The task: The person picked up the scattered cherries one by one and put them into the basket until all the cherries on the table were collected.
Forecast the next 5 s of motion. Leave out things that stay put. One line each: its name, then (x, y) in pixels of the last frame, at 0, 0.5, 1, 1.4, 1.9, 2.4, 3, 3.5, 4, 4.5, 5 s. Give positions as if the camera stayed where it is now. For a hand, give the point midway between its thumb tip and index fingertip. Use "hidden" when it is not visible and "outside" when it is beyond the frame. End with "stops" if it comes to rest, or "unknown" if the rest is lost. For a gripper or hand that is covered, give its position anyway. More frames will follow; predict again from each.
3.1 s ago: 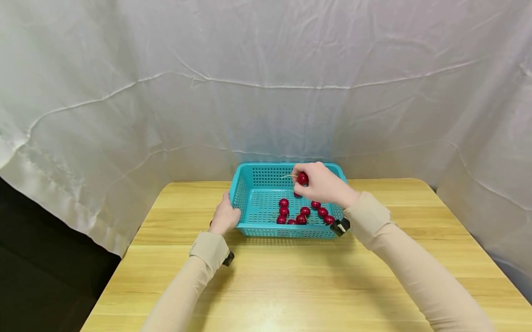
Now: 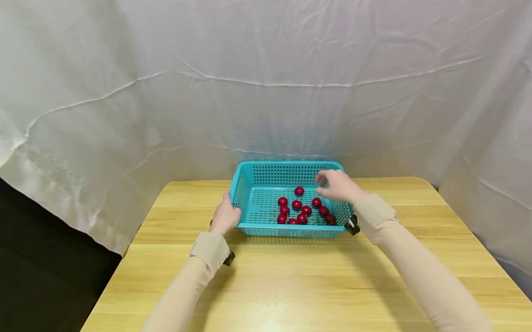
red cherry: hidden hidden hidden (218, 218) (218, 218) (218, 218) (212, 217) (202, 227) (195, 212) (219, 189) (254, 187)

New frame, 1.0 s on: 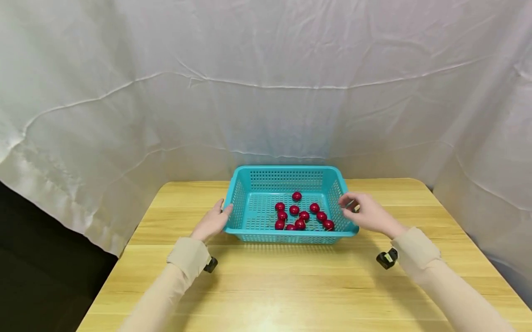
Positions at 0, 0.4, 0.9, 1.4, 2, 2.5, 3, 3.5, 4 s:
red cherry: hidden (213, 224) (213, 224) (213, 224) (207, 223) (196, 234) (189, 218) (214, 194) (250, 192)
left hand: (228, 201) (213, 203) (195, 191) (210, 214) (214, 232) (198, 237) (194, 221) (220, 195) (253, 193)
right hand: (343, 209) (362, 204) (388, 187) (378, 201) (361, 213) (359, 217) stops

